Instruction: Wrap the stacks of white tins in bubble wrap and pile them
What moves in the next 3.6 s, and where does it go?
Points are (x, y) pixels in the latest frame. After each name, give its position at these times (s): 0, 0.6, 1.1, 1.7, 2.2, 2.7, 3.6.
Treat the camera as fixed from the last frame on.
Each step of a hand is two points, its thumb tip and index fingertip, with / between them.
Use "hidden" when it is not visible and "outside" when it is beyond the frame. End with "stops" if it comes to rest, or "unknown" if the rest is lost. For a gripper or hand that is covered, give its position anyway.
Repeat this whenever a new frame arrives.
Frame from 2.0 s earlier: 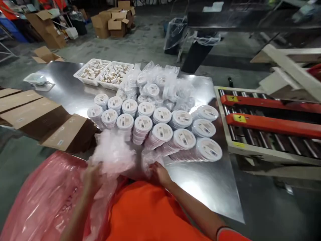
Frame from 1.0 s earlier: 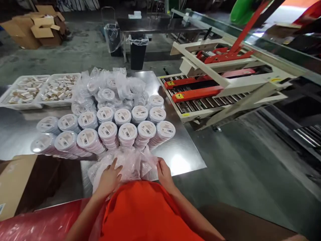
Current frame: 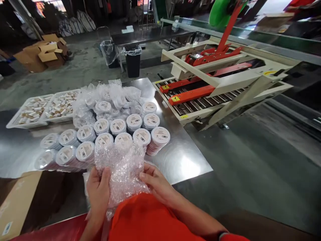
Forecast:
bubble wrap bag: (121, 171) (130, 190) (133, 184) (112, 178) (125, 188) (122, 190) (116, 193)
stack of white tins: (160, 137) (160, 137) (160, 137) (160, 137) (160, 137) (160, 138) (138, 191)
left hand: (106, 167)/(105, 168) (110, 184)/(108, 171) unknown
right hand: (143, 171)/(137, 170) (140, 173)/(139, 178) (142, 149)/(139, 151) (127, 175)/(132, 177) (123, 192)/(134, 186) (157, 146)/(165, 136) (160, 203)/(137, 174)

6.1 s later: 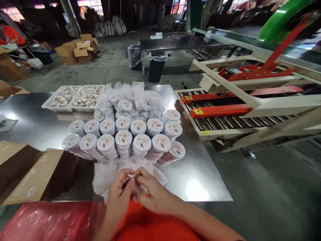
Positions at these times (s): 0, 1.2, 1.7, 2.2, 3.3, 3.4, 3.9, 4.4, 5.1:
bubble wrap bag: (134, 186) (124, 102) (127, 105) stops
stack of white tins: (136, 190) (125, 104) (127, 106) stops
bubble wrap bag: hidden hidden (130, 175) (125, 177) (131, 173) (131, 172) (132, 178) (128, 179) (136, 166)
stack of white tins: (176, 151) hidden (178, 148) (178, 151) (187, 159) (191, 166) (157, 195) (157, 194) (152, 184)
right hand: (135, 193)/(132, 190) (124, 101)/(125, 104) (178, 151)/(183, 146) (174, 152)/(177, 150) (185, 161)/(185, 158) (189, 169)/(186, 167) (164, 204)/(152, 181) (168, 201)/(151, 184) (147, 193)/(149, 169)

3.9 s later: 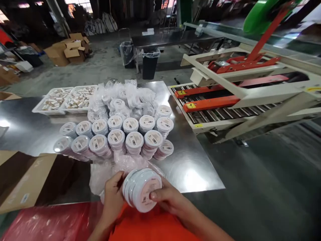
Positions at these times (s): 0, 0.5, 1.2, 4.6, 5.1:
bubble wrap bag: (123, 175) (119, 177) (126, 164) hidden hidden
stack of white tins: (142, 189) (142, 188) (141, 179) hidden hidden
stack of white tins: (153, 141) (153, 141) (153, 141) hidden (167, 153)
left hand: (130, 179)/(128, 184) (127, 178)/(125, 178) (129, 176)/(131, 177) (112, 165)/(111, 170) (107, 167)/(104, 173)
right hand: (151, 197)/(142, 177) (154, 194)/(140, 179) (138, 188)/(140, 165) unknown

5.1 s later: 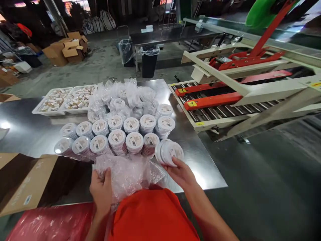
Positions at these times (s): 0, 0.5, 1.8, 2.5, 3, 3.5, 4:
bubble wrap bag: (118, 174) (111, 171) (104, 178) (118, 176) (117, 180) (123, 171) (131, 173)
stack of white tins: (169, 153) hidden (142, 164) (133, 176) (137, 187) (136, 178) (137, 176)
left hand: (109, 168)/(105, 174) (104, 170)/(96, 169) (99, 175)/(98, 180) (115, 179)/(119, 191) (117, 172)/(117, 184) (127, 179)/(128, 186) (133, 176)/(136, 182)

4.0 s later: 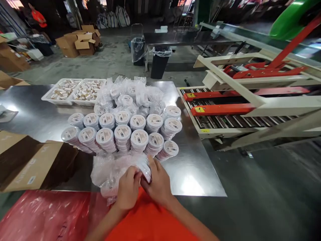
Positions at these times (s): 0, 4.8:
stack of white tins: (173, 126) (147, 178)
left hand: (137, 170)/(139, 177) (104, 166)/(102, 169)
right hand: (143, 177)/(144, 155) (154, 187)/(143, 179)

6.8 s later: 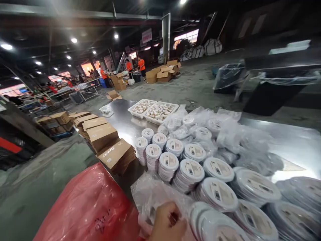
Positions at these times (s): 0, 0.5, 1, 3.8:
bubble wrap bag: (168, 208) (168, 205) (183, 207) hidden
stack of white tins: outside outside (207, 240) hidden
left hand: (186, 222)/(178, 224) (182, 213)/(182, 223) (202, 240)/outside unknown

